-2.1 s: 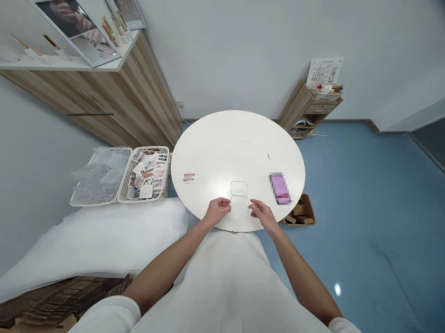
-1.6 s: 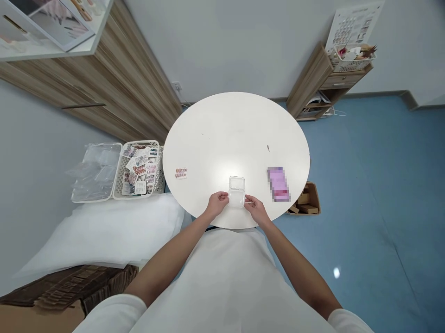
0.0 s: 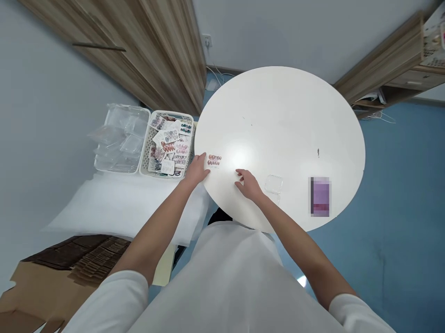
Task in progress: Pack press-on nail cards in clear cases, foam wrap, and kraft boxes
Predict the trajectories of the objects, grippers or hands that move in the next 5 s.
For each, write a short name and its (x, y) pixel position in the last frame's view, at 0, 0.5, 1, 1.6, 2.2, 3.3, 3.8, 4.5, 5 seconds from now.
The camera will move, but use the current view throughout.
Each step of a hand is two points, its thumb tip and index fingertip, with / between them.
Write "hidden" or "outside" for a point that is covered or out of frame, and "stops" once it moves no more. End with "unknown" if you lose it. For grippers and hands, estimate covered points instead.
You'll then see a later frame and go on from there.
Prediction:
clear plastic hinged case: (273, 191) (273, 191) (273, 191) (273, 191) (271, 194) (271, 196) (284, 199) (291, 205) (295, 211)
card of pink press-on nails: (214, 161) (215, 161) (217, 163) (257, 196) (271, 200) (271, 202) (285, 206) (292, 216) (299, 215)
left hand: (209, 172)/(207, 155) (208, 167)/(211, 154) (210, 171)/(212, 155) (249, 204)/(254, 186) (261, 207)/(266, 192) (266, 205)/(266, 200) (278, 209)/(272, 198) (284, 220)/(278, 208) (289, 218)/(285, 207)
right hand: (238, 183)/(236, 171) (221, 167)/(221, 154) (223, 170)/(223, 155) (261, 206)/(264, 189) (274, 210)/(276, 195) (278, 210)/(278, 198) (296, 218)/(295, 202) (310, 202)/(304, 192) (318, 217)/(312, 206)

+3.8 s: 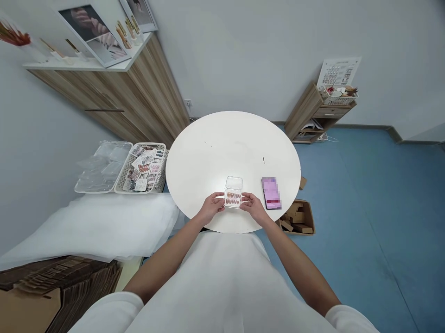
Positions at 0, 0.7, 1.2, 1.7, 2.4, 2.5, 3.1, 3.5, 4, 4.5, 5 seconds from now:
clear plastic hinged case: (233, 194) (236, 196) (238, 199) (241, 198) (239, 196) (239, 196) (231, 199) (207, 194) (180, 180) (177, 170) (177, 169)
card of pink press-on nails: (233, 198) (236, 203) (238, 199) (239, 198) (240, 197) (239, 197) (231, 200) (207, 194) (180, 180) (177, 170) (176, 170)
left hand: (226, 201)/(225, 196) (228, 206)/(227, 200) (230, 202)/(231, 198) (234, 203)/(235, 201) (233, 202)/(232, 202) (233, 201)/(232, 202) (227, 213)/(225, 191) (203, 204)/(202, 185) (177, 189)/(175, 175) (175, 180)/(172, 168) (177, 182)/(170, 168)
right hand: (241, 206)/(242, 195) (246, 188)/(244, 184) (250, 197)/(247, 191) (249, 200)/(250, 192) (248, 200)/(248, 197) (247, 200)/(247, 197) (239, 204)/(239, 198) (214, 205)/(213, 183) (185, 188)/(183, 173) (181, 176)/(182, 165) (180, 178)/(184, 165)

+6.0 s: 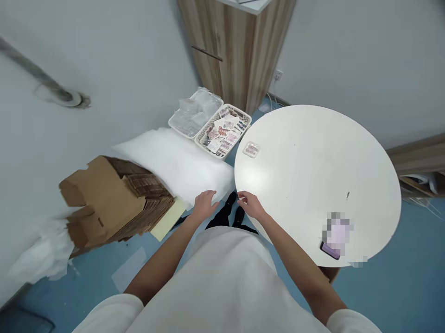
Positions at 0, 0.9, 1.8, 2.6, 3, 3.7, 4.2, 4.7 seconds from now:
white foam wrap sheet: (177, 165) (177, 165) (175, 169) (162, 169) (165, 168) (157, 168) (178, 167) (268, 205)
left hand: (218, 202)/(218, 193) (193, 205)/(192, 193) (190, 204)/(190, 194) (184, 184)/(188, 183) (185, 186)/(188, 179) (182, 178)/(184, 174) (196, 179)/(182, 179) (264, 199)/(252, 179)
right hand: (240, 202)/(237, 194) (200, 179)/(209, 163) (206, 169)/(205, 169) (182, 180)/(185, 173) (190, 190)/(188, 173) (179, 195)/(182, 170) (224, 170)/(225, 164) (310, 219)/(311, 210)

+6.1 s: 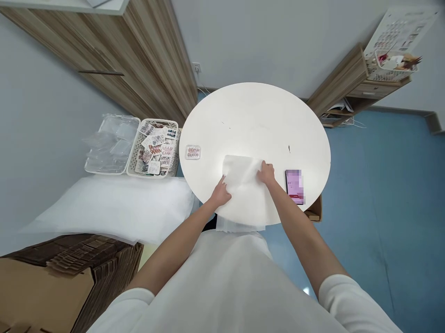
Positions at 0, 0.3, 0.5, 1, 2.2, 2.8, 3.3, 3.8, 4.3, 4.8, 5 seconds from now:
white foam wrap sheet: (243, 188) (241, 185) (249, 180) (252, 170) (246, 171) (245, 170) (240, 169) (245, 171) stops
right hand: (258, 169)/(260, 163) (248, 176)/(249, 178) (255, 155)/(252, 154) (258, 145)/(269, 134) (239, 143)/(248, 132) (231, 141)/(233, 138) (245, 168)/(246, 157) (252, 203)/(253, 185) (258, 209)/(254, 193) (249, 196)/(247, 184) (230, 187)/(228, 175)

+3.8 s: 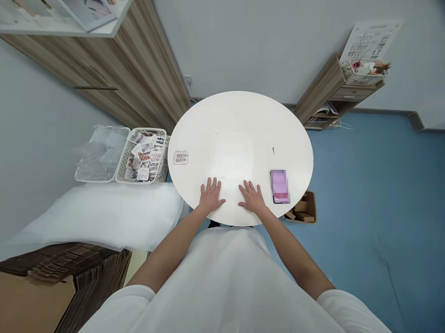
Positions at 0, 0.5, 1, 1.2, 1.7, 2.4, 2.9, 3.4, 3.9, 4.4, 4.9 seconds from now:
clear plastic hinged case: (181, 157) (181, 157) (181, 157) (181, 157) (181, 157) (201, 168) (231, 189) (232, 195) stops
card of pink press-on nails: (181, 157) (181, 157) (181, 157) (181, 157) (181, 157) (202, 168) (231, 189) (231, 197) stops
left hand: (224, 200)/(220, 183) (223, 209)/(220, 194) (209, 197)/(203, 188) (190, 182)/(183, 174) (175, 168)/(172, 160) (193, 180)/(197, 169) (221, 200)/(228, 192) (221, 213)/(222, 201) (220, 218)/(222, 205) (217, 206)/(221, 206) (219, 199)/(219, 188)
right hand: (239, 204)/(240, 187) (245, 209)/(241, 194) (234, 197)/(232, 185) (215, 188)/(213, 177) (187, 166)/(190, 156) (206, 182)/(204, 171) (241, 204)/(234, 193) (238, 218)/(234, 208) (237, 211)/(234, 211) (241, 214)/(241, 212) (246, 201)/(246, 204)

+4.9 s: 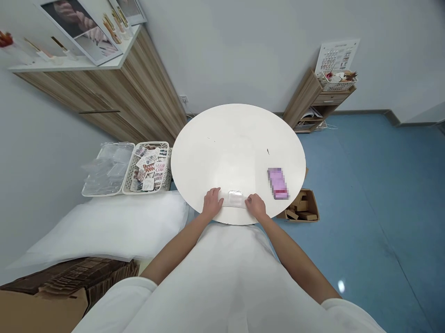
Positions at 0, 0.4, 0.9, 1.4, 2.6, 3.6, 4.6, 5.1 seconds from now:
clear plastic hinged case: (235, 198) (235, 198) (235, 198) (232, 211) (233, 198) (234, 207) (234, 191) (233, 203)
white foam wrap sheet: (236, 178) (236, 178) (236, 177) (231, 187) (231, 184) (233, 190) (233, 182) (232, 189)
left hand: (223, 200)/(222, 190) (229, 209)/(238, 201) (230, 207)/(234, 200) (229, 217)/(231, 211) (218, 193)/(219, 192) (228, 215)/(232, 205) (220, 195)/(219, 184) (228, 212)/(232, 200)
right hand: (248, 200)/(248, 203) (248, 200)/(248, 200) (239, 210)/(237, 203) (237, 217)/(236, 211) (247, 190)/(244, 189) (241, 216)/(238, 206) (250, 188)/(251, 179) (240, 211)/(237, 201)

